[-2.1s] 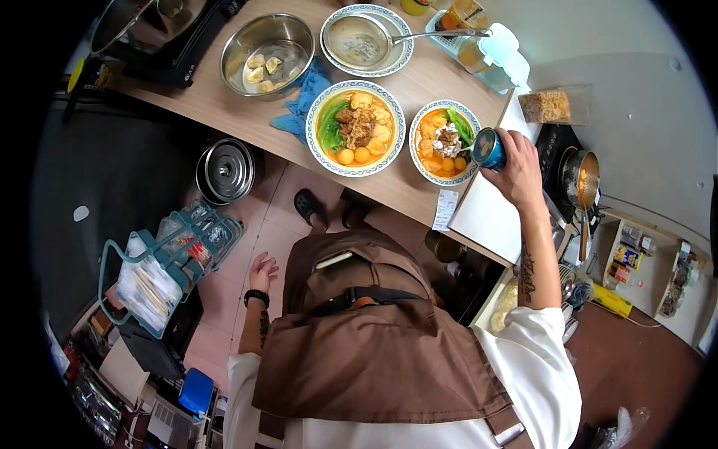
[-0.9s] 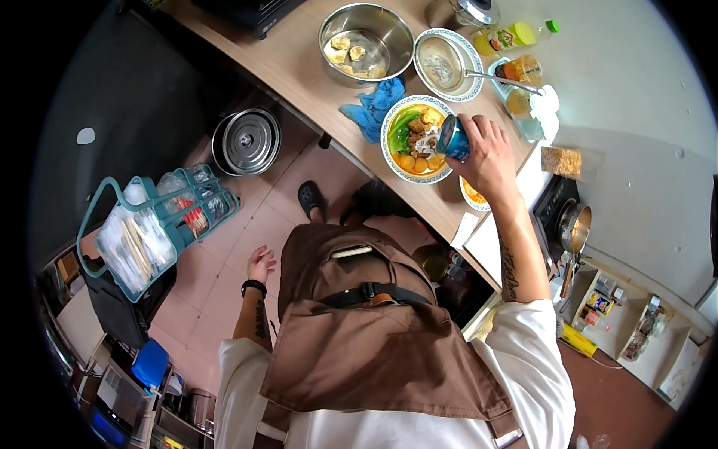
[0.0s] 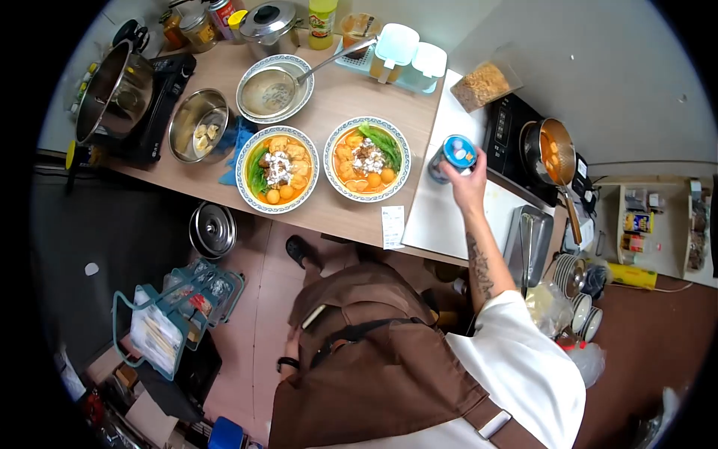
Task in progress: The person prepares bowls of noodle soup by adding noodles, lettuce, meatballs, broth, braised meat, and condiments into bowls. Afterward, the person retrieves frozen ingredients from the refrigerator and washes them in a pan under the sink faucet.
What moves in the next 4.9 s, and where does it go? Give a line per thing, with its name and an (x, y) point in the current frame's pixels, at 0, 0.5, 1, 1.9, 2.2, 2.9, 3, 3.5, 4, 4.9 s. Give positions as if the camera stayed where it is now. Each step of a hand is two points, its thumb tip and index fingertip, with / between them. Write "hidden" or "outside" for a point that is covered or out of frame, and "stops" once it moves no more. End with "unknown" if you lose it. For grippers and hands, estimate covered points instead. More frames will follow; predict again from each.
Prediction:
blue can: (453, 158) (474, 145) hidden hidden hidden hidden hidden hidden hidden hidden
left hand: (305, 329)/(302, 323) (335, 378)/(331, 372) (326, 444)/(326, 440) outside outside outside outside outside outside unknown
right hand: (443, 163)/(469, 147) (357, 304)/(353, 292) (279, 392)/(280, 379) outside outside outside outside outside outside unknown

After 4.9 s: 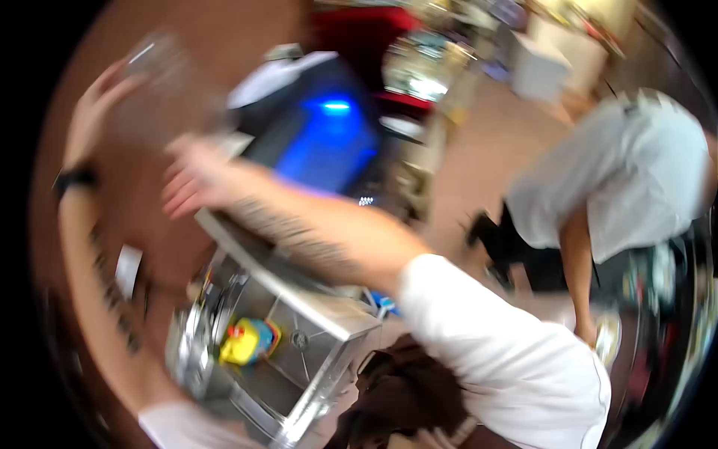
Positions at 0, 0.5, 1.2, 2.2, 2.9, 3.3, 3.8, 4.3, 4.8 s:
clear plastic pitcher: (168, 95) (208, 117) hidden hidden hidden hidden hidden hidden hidden
wok with black handle: (178, 443) (178, 443) (178, 443) (178, 443) (185, 447) (208, 447) (233, 426) (227, 418) (218, 448)
glass wok lid: (174, 444) (174, 444) (174, 444) outside outside outside outside outside outside
left hand: (140, 85)/(138, 60) (168, 109)/(161, 96) outside outside outside outside outside outside outside
right hand: (171, 148)/(167, 178) (304, 259)/(321, 279) (300, 398)/(299, 395) (166, 448)/(161, 441) outside outside/(235, 447) outside/(253, 440) outside/(252, 440) outside/(239, 443)

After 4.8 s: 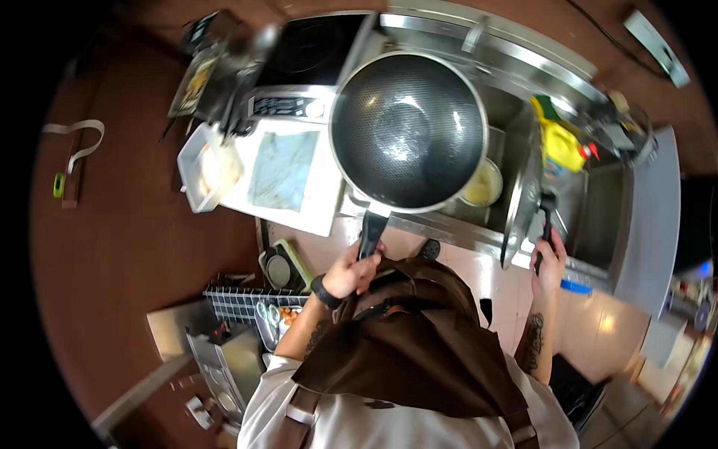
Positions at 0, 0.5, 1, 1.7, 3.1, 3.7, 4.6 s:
wok with black handle: (408, 132) (186, 146) (230, 124) (256, 127) (602, 394) (598, 436) (578, 438)
glass wok lid: (524, 189) (217, 183) (176, 217) (134, 261) hidden hidden hidden
left hand: (378, 258)/(381, 252) (197, 269)/(204, 258) (185, 261)/(190, 272) (161, 297)/(166, 310) (539, 446)/(542, 436) (613, 419)/(611, 418) (619, 414)/(610, 409)
right hand: (539, 239)/(542, 221) (318, 203)/(315, 176) (285, 222)/(291, 188) (346, 405)/(367, 400) outside unknown

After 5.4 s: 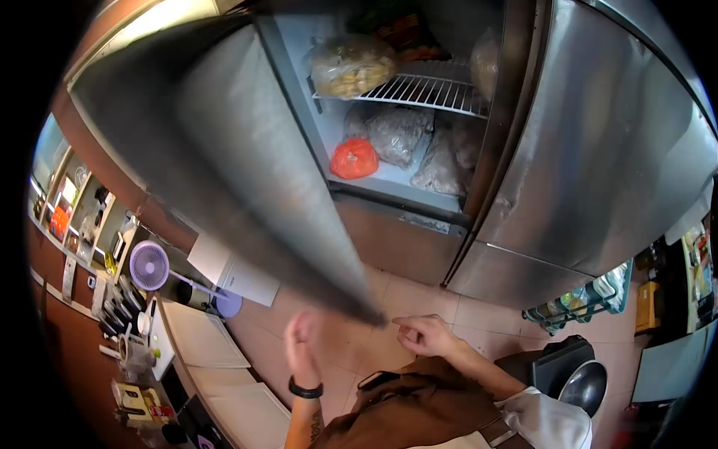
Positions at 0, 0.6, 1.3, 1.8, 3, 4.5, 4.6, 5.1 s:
steel freezer door with white lining: (230, 163) (194, 168) stops
green bag of fish balls: (398, 31) (398, 27) (420, 41) (414, 62) (586, 402) (581, 416) stops
left hand: (302, 348)/(300, 327) (222, 323)/(222, 320) (379, 124)/(377, 100) (393, 68)/(394, 53) (580, 380)/(579, 374) (581, 402)/(572, 399) (579, 397)/(572, 393) (585, 399)/(579, 397)
right hand: (408, 329)/(402, 317) (416, 28)/(427, 33) (432, 27)/(438, 29) (435, 61)/(438, 66) (580, 408)/(572, 398) (571, 410)/(562, 404) stops

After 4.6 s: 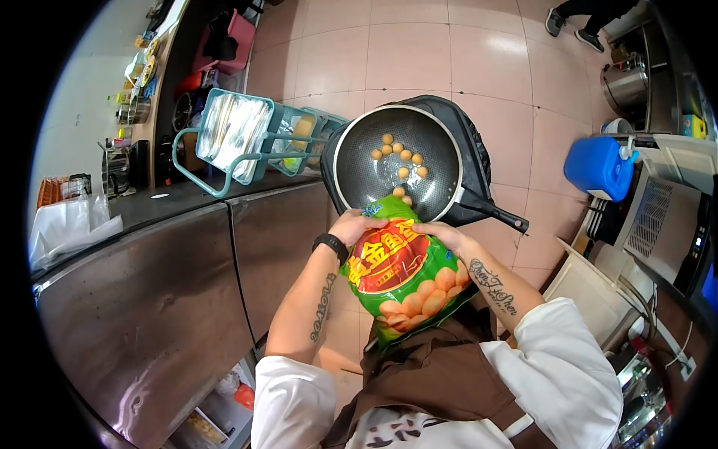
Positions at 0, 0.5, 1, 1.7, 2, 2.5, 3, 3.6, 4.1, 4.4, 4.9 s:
green bag of fish balls: (404, 269) (403, 264) (397, 273) (402, 260) (399, 262) (305, 389) (203, 444) (168, 413) (181, 436) outside outside
clear bag of tofu puffs: (203, 429) (203, 429) (203, 429) (203, 429) (203, 429) (203, 429) (203, 429) (203, 429) (201, 432) (206, 434) outside
left hand: (385, 220)/(383, 221) (387, 213)/(387, 214) (378, 225)/(370, 220) (399, 236)/(394, 233) (394, 246)/(394, 240) (325, 426)/(322, 425) outside outside outside outside outside
right hand: (412, 226)/(404, 235) (411, 223)/(403, 225) (411, 234)/(402, 230) (416, 231)/(410, 234) (421, 239)/(416, 241) (351, 383)/(303, 369) outside/(190, 448) (157, 419)/(153, 414) (172, 435)/(170, 430) outside outside

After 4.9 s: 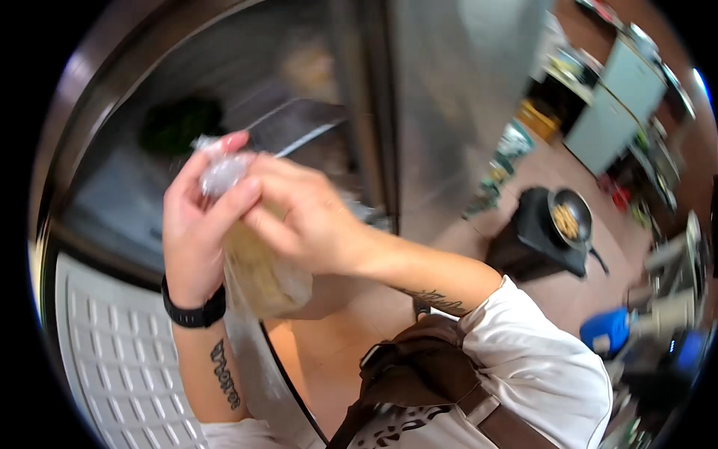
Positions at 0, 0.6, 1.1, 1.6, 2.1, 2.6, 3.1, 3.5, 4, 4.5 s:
clear bag of tofu puffs: (260, 253) (584, 256) (622, 219) (620, 210) (615, 209) (618, 213) (626, 217) (622, 211) (602, 200) (372, 186)
left hand: (252, 178)/(246, 137) (624, 245)/(622, 239) (662, 211)/(664, 207) (603, 186)/(601, 184) (594, 192)/(591, 191) (597, 194)/(594, 194) (612, 194)/(609, 193) (652, 204)/(652, 205) (653, 209)/(651, 208) (480, 288)/(461, 274)
right hand: (242, 211)/(230, 191) (596, 247)/(593, 226) (622, 256)/(623, 251) (641, 206)/(638, 206) (635, 199)/(635, 205) (637, 199)/(641, 207) (646, 217)/(649, 225) (637, 246)/(636, 248) (619, 212)/(616, 211) (409, 117)/(394, 105)

